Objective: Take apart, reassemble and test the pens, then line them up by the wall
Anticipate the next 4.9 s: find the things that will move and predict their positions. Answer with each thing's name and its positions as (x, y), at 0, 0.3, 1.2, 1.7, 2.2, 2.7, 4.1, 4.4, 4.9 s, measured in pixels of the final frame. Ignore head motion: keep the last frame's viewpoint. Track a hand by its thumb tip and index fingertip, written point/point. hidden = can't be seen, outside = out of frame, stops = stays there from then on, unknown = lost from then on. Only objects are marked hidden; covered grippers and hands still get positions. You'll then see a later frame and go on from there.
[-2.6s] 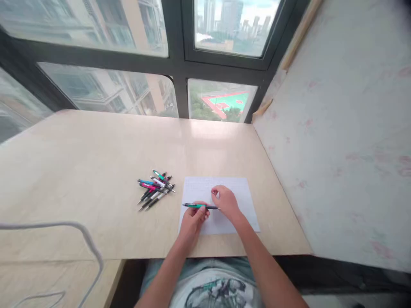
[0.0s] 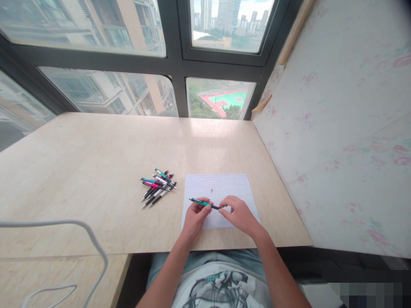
black rubber pen grip: (216, 208) (226, 208) (217, 192) stops
black pen front tube: hidden (215, 206) (216, 206) (219, 208) (221, 208) (220, 208) (221, 205) (224, 205) (236, 199)
left hand: (210, 207)/(208, 202) (208, 205)/(206, 201) (208, 205)/(206, 201) (210, 208)/(209, 206) (209, 208)/(210, 206) (211, 208)/(212, 207) (207, 205)/(209, 203) (206, 204)/(207, 202) (200, 203)/(202, 201)
right hand: (221, 211)/(218, 211) (233, 212)/(230, 212) (222, 200)/(218, 211) (222, 207)/(222, 215) (223, 211)/(223, 212) (225, 208)/(222, 207) (226, 207)/(225, 207) (230, 206)/(228, 205) (241, 201)/(239, 200)

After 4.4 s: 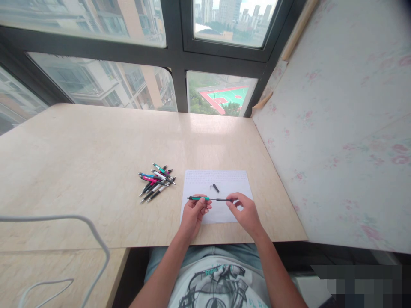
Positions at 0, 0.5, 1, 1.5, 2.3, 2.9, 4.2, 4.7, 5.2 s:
black pen front tube: (223, 200) (235, 195) (222, 188) stops
thin ink refill: (214, 199) (214, 197) (215, 198) (216, 199) (218, 203) (214, 198) (216, 201) (234, 190) (226, 190)
tiny pen spring: hidden hidden hidden hidden (221, 203) (227, 192) hidden hidden hidden
right hand: (229, 202)/(227, 201) (240, 197)/(238, 196) (225, 191)/(223, 190) (225, 200)/(223, 205) (223, 203)/(221, 205) (230, 194)/(227, 194) (221, 202)/(217, 203) (240, 198)/(237, 198) (224, 198)/(222, 199)

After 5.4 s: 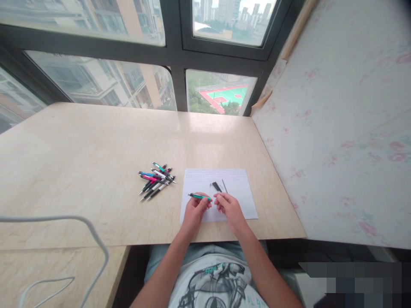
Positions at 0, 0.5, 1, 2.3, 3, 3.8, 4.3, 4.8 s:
green pen barrel: (200, 197) (204, 197) (202, 196) (202, 199) (208, 198) (209, 196) (223, 190) (232, 187)
left hand: (207, 198)/(207, 198) (212, 200)/(210, 198) (210, 199)/(208, 197) (210, 202)/(208, 199) (214, 203)/(212, 205) (214, 204)/(211, 207) (211, 204)/(211, 206) (211, 206)/(213, 210)
right hand: (218, 197)/(215, 198) (217, 199)/(214, 201) (217, 202)/(216, 201) (215, 204)/(210, 203) (214, 204)/(213, 202) (216, 207)/(213, 206) (227, 200)/(226, 200) (235, 195)/(235, 198)

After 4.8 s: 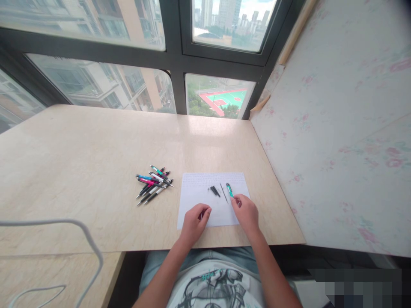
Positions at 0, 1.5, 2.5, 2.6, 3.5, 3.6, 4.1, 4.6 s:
left hand: (209, 211)/(210, 215) (174, 204)/(173, 201) (185, 204)/(185, 203) (194, 203)/(195, 204) (206, 208)/(207, 209) stops
right hand: (234, 199)/(234, 202) (252, 199)/(250, 203) (242, 197)/(238, 200) (241, 198)/(237, 201) (235, 198)/(232, 201) stops

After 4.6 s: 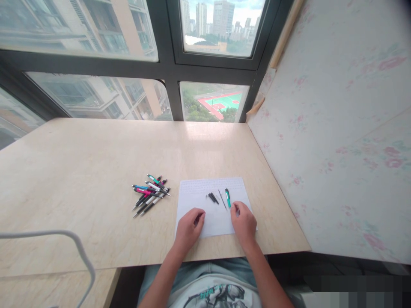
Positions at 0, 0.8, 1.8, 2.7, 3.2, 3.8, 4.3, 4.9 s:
green pen barrel: (228, 198) (202, 211) (201, 210) (198, 209) (196, 211) (193, 209) (193, 208) (197, 211)
thin ink refill: (222, 200) (222, 200) (222, 200) (222, 200) (220, 200) (225, 201) (224, 213) (217, 216)
left hand: (203, 217)/(205, 218) (203, 214)/(206, 215) (206, 212)/(206, 212) (200, 213)/(201, 212) (197, 212)/(199, 212) (196, 212)/(196, 208) (196, 210)/(197, 207) (202, 215)/(203, 211)
right hand: (235, 207)/(232, 206) (211, 220)/(209, 221) (218, 211)/(215, 209) (218, 213)/(217, 215) (224, 205)/(222, 202) (232, 210)/(230, 214) (235, 218)/(233, 218) (223, 221)/(221, 222)

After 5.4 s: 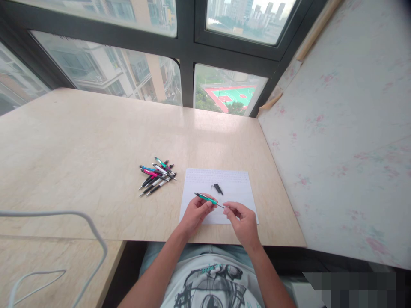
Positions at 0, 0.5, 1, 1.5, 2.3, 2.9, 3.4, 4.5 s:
black pen front tube: (220, 189) (220, 189) (220, 189) (220, 189) (220, 189) (220, 190) (233, 200) (223, 203)
thin ink refill: (221, 206) (216, 199) (217, 202) (215, 196) (219, 201) (218, 199) (216, 199) hidden
tiny pen spring: hidden hidden (222, 186) (230, 199) (221, 201) hidden hidden hidden
left hand: (212, 203)/(212, 199) (204, 196)/(204, 194) (206, 198)/(206, 195) (204, 197)/(204, 193) (208, 201)/(209, 197) (206, 199)/(205, 194) (205, 198)/(204, 195) (211, 204)/(210, 200)
right hand: (227, 209)/(223, 207) (230, 193)/(225, 187) (225, 191)/(219, 188) (232, 199)/(233, 199) (221, 203)/(223, 200) (224, 195)/(223, 195) (239, 202)/(236, 201) (226, 204)/(224, 204)

